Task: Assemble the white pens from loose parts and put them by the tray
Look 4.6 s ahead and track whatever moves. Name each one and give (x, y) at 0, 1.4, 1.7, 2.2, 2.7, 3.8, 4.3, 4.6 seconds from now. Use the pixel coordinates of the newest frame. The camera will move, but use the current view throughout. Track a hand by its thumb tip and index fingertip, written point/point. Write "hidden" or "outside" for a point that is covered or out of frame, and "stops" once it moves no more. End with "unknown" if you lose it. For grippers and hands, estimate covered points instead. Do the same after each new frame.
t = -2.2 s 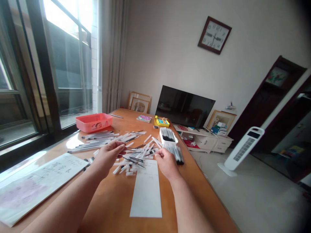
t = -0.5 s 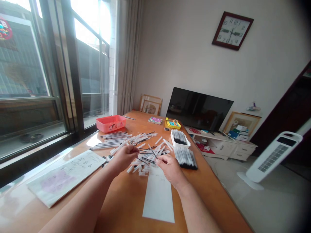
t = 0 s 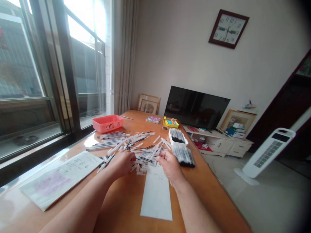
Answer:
white pen barrel: hidden (152, 152) (148, 154) (140, 147) (140, 146) (137, 147) (136, 149) (135, 149)
left hand: (133, 161)/(135, 163) (149, 156)/(146, 160) (148, 156)/(146, 159) (142, 148)/(140, 149) (142, 147)/(141, 149) (139, 146)/(140, 146) stops
right hand: (158, 157)/(158, 157) (162, 151)/(161, 146) (163, 152)/(163, 142) (152, 163)/(149, 161) (144, 169)/(143, 169) (160, 163)/(157, 161) stops

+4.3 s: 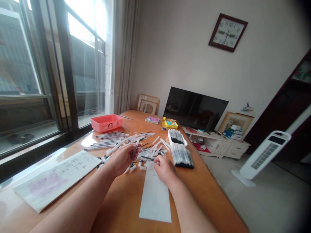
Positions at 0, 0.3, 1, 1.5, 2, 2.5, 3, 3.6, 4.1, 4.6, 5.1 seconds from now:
white pen barrel: (135, 150) (134, 150) (134, 150) (136, 149) (139, 150) (151, 157) stops
left hand: (137, 145)/(140, 146) (136, 145)/(140, 145) (136, 145)/(140, 145) (138, 146)/(141, 146) (141, 147)/(142, 150) (151, 157)/(151, 162) (154, 159)/(153, 165) (153, 159)/(152, 166) (154, 160)/(152, 167) (154, 161)/(153, 167) (153, 164)/(153, 167)
right hand: (158, 165)/(155, 164) (158, 163)/(155, 161) (157, 161)/(151, 160) (162, 162)/(159, 162) (161, 164)/(160, 165) (162, 152)/(160, 150) (159, 154)/(159, 154) (159, 155)/(158, 154) (158, 156)/(157, 155) (157, 156)/(156, 157) (156, 155)/(163, 166)

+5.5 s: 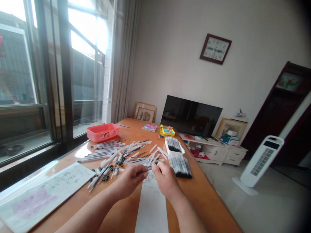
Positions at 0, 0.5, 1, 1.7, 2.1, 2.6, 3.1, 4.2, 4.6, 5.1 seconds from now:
white pen barrel: (150, 168) (149, 169) (149, 168) (149, 168) (149, 169) (150, 170) (150, 168) (126, 163) (123, 163) (121, 162)
left hand: (149, 174)/(148, 177) (149, 174)/(148, 177) (149, 174)/(148, 176) (149, 176)/(145, 178) (150, 176)/(146, 183) (150, 176)/(148, 184) (148, 167)/(145, 172) (130, 153)/(128, 157) (124, 153)/(123, 153) (119, 153)/(119, 153)
right hand: (153, 165)/(158, 175) (153, 165)/(158, 176) (154, 165)/(156, 175) (153, 165)/(157, 175) (154, 164)/(158, 174) (155, 163)/(158, 173) (161, 160)/(158, 167) (151, 174)/(146, 170) (154, 174)/(149, 169) (158, 174)/(154, 163)

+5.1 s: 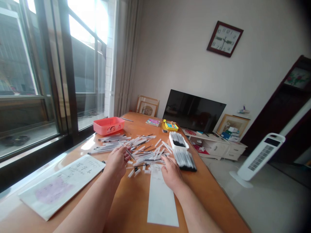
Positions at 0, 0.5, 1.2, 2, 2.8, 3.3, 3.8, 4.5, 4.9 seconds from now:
white pen barrel: (130, 155) (131, 153) (133, 154) (137, 156) (143, 157) (145, 158) (146, 158) (147, 160) (150, 160)
left hand: (127, 147)/(127, 146) (129, 148)/(126, 147) (128, 149)/(126, 148) (135, 151)/(133, 151) (137, 150)/(135, 151) (138, 151)/(137, 151) (138, 151)/(136, 151) (142, 152)/(139, 153) (147, 153)/(145, 156)
right hand: (165, 167)/(161, 157) (165, 168)/(160, 157) (164, 169)/(157, 162) (160, 168)/(160, 168) (155, 167)/(152, 166) (156, 166)/(153, 162) (157, 164)/(161, 163) (153, 164)/(156, 165) (155, 162)/(155, 163)

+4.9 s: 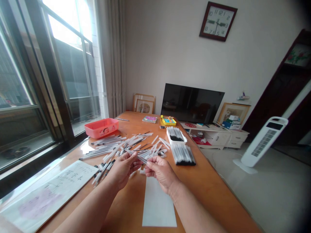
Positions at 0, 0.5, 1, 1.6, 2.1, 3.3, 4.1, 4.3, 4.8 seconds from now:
left hand: (139, 154)/(137, 157) (138, 153)/(135, 156) (139, 151)/(135, 158) (140, 152)/(135, 158) (139, 151)/(136, 156) (142, 157)/(142, 150) (141, 157)/(142, 154) (140, 156)/(140, 154) (140, 163)/(144, 158)

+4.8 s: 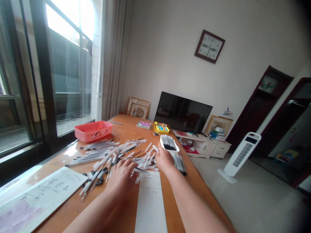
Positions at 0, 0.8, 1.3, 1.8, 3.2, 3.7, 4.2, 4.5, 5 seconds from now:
bunch of loose white pen parts: (147, 161) (147, 161) (140, 162) (128, 162) (134, 165) (134, 165) (135, 166) (131, 169) (133, 169)
left hand: (135, 172)/(139, 167) (131, 176)/(135, 175) (125, 171)/(127, 173) (117, 171)/(122, 163) (120, 162)/(123, 157) (118, 162)/(122, 157) (123, 168)/(125, 165) (120, 172)/(124, 167) (114, 167)/(120, 164)
right hand: (159, 154)/(158, 152) (154, 155)/(155, 151) (146, 160)/(145, 159) (133, 166)/(131, 164) (153, 151)/(153, 149) (147, 150)/(146, 149) (137, 159)/(139, 160) (132, 162)/(130, 161) (139, 163)/(136, 163)

